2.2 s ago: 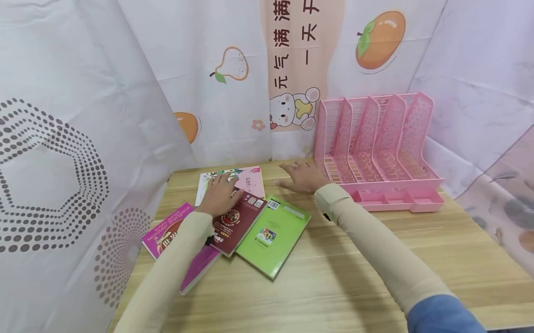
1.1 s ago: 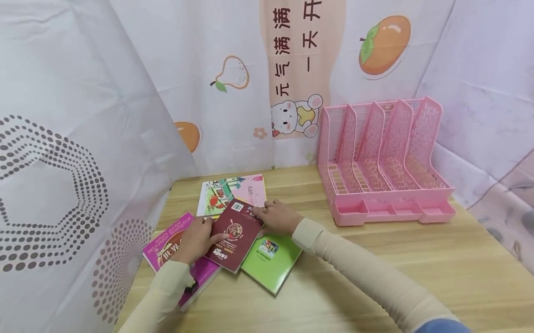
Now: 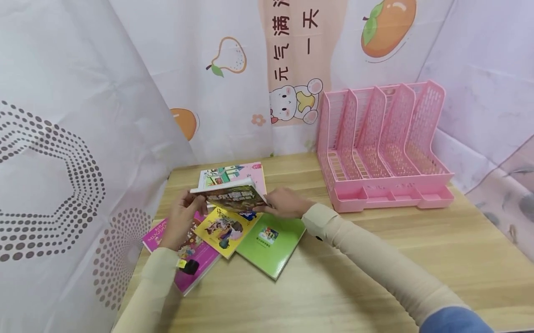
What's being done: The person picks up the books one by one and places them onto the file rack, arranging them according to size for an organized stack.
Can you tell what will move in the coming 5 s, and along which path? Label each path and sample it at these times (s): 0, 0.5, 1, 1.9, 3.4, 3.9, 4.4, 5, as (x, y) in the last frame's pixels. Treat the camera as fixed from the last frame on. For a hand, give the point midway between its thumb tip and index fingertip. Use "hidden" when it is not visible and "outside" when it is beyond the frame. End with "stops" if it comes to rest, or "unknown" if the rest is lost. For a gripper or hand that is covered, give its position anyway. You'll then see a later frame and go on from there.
dark red paperback book: (233, 196) (235, 199) (236, 200) (269, 171) (328, 147) (344, 139) (357, 139) (363, 140)
left hand: (207, 197) (227, 208) (228, 216) (236, 212) (302, 207) (321, 208) (343, 197) (344, 180)
right hand: (262, 212) (260, 215) (263, 213) (284, 186) (336, 162) (348, 159) (362, 159) (368, 159)

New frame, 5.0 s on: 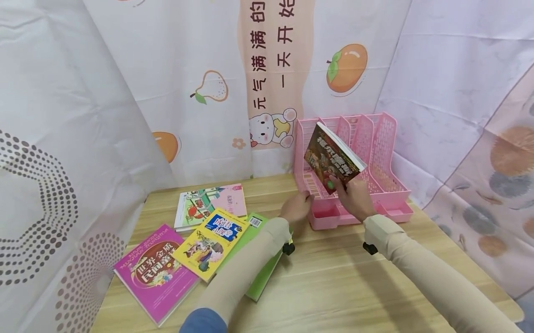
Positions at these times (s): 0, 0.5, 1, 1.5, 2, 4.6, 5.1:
dark red paperback book: (333, 159) (352, 149) (376, 144) (394, 141) (415, 139) hidden hidden
right hand: (338, 175) (354, 171) (377, 169) (397, 169) (420, 170) unknown

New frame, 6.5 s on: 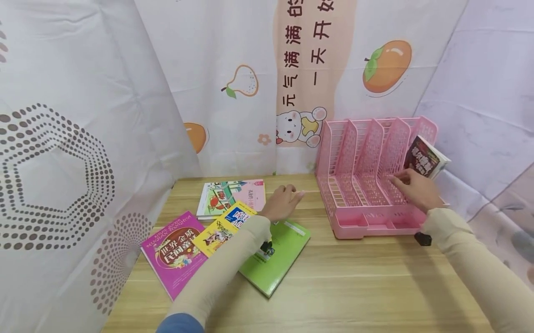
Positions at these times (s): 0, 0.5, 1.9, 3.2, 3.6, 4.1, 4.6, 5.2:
yellow paperback book: (224, 228) (224, 228) (236, 239) (237, 243) (241, 232) (238, 220) (257, 199) (271, 189)
left hand: (305, 192) (283, 193) (242, 208) (229, 231) (234, 221) (233, 222) (239, 226) (246, 223)
right hand: (400, 177) (375, 178) (307, 202) (266, 237) (272, 230) (274, 227) (271, 211) (282, 206)

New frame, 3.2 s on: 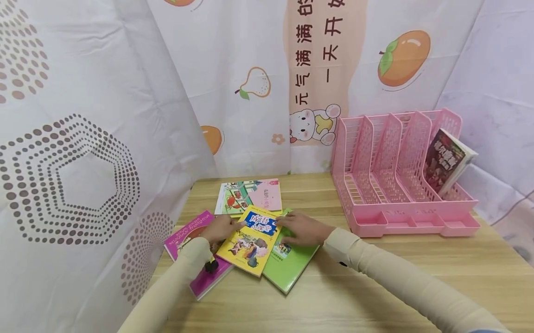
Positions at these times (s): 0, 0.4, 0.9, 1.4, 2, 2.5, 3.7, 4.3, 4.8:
yellow paperback book: (251, 240) (255, 229) (253, 217) (271, 196) (284, 186) (295, 180) (331, 165) (354, 157) (379, 151)
left hand: (245, 228) (250, 219) (249, 220) (254, 224) (261, 221) (268, 220) (295, 223) (312, 225) (330, 226)
right hand: (281, 235) (287, 228) (288, 225) (286, 210) (296, 204) (306, 198) (337, 183) (356, 178) (378, 174)

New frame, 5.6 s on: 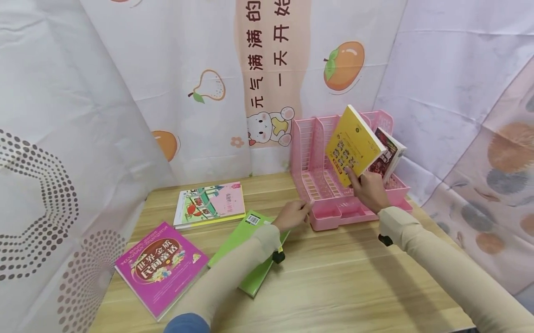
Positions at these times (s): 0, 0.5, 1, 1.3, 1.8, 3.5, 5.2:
yellow paperback book: (354, 146) (360, 147) (379, 146) (393, 144) (403, 143) (376, 158) hidden
right hand: (353, 167) (360, 169) (378, 167) (392, 165) (405, 164) (397, 168) unknown

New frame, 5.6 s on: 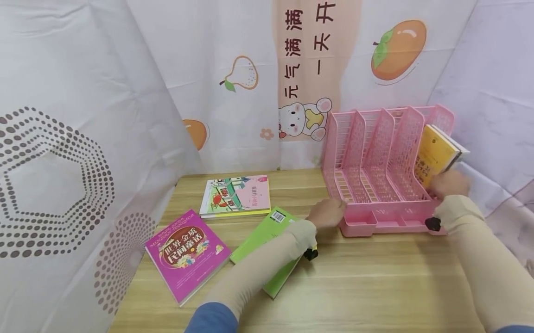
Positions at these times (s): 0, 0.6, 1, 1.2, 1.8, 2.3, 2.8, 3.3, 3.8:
left hand: (350, 209) (331, 200) (307, 198) (298, 196) (275, 203) (266, 206) (262, 218) (259, 228) (260, 232)

